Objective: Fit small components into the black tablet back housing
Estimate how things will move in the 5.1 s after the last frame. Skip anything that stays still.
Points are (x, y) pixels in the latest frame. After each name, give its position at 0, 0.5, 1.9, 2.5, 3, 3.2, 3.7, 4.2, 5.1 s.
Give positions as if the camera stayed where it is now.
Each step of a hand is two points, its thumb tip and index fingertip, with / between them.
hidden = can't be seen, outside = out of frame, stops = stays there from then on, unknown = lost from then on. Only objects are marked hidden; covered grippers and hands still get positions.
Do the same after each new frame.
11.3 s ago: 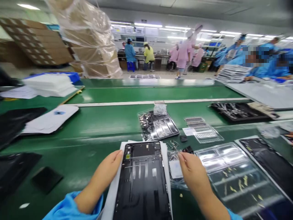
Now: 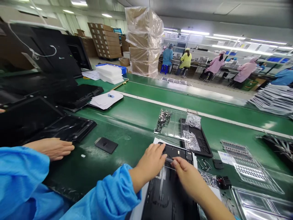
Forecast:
thin dark strip component: (169, 159) (168, 159) (167, 149) stops
left hand: (164, 156)/(165, 146) (165, 158)/(169, 156) (165, 153)/(164, 150) (164, 153)/(164, 149) (165, 152)/(164, 148) stops
right hand: (174, 161)/(169, 163) (170, 160)/(165, 160) (170, 148)/(168, 148) (169, 147)/(168, 148) (169, 146)/(169, 149) (169, 146)/(169, 151) (170, 146)/(168, 151) (169, 146)/(168, 152) (171, 152)/(169, 149)

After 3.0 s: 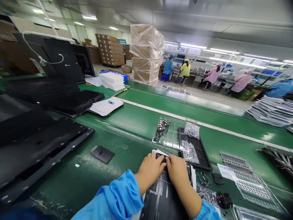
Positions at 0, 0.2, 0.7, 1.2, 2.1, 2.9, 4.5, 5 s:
small bag of metal parts: (190, 152) (190, 152) (190, 152) (190, 152) (190, 152) (190, 152) (189, 148) (198, 150)
right hand: (168, 157)/(167, 160) (168, 157)/(168, 162) (168, 157)/(167, 162) (168, 157)/(167, 163) (170, 164)/(168, 160) (172, 163)/(170, 159) (187, 151)/(187, 147) (199, 153)/(197, 152)

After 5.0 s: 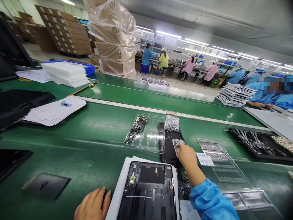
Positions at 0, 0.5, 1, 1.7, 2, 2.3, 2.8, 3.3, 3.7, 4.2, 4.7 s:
small bag of metal parts: (178, 145) (186, 152) (182, 151) stops
thin black strip component: hidden hidden hidden (180, 213) outside outside outside outside outside outside outside
right hand: (180, 149)/(178, 147) (167, 142)/(167, 141) (170, 147)/(167, 143) (186, 219)/(182, 207) outside outside outside outside outside outside outside

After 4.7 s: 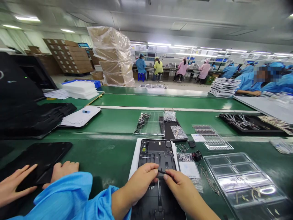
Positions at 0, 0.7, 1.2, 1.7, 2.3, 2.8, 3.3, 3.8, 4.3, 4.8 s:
thin black strip component: (162, 172) (161, 170) (161, 170) (159, 171) (160, 172) (166, 172) (161, 167) (158, 162) (155, 153) (154, 152)
left hand: (159, 171)/(159, 168) (156, 170)/(157, 166) (156, 171)/(158, 166) (155, 171)/(157, 166) (158, 170)/(156, 167) (164, 175)/(167, 180) (159, 169)/(161, 161) (153, 161)/(157, 158) (152, 151)/(153, 153) (151, 152)/(152, 151)
right hand: (165, 176)/(160, 172) (165, 175)/(162, 171) (165, 173)/(163, 170) (165, 175)/(162, 172) (166, 176)/(162, 175) (164, 176)/(160, 170) (165, 172)/(160, 168) (163, 164)/(161, 160) (159, 155)/(156, 153) (159, 154)/(156, 152)

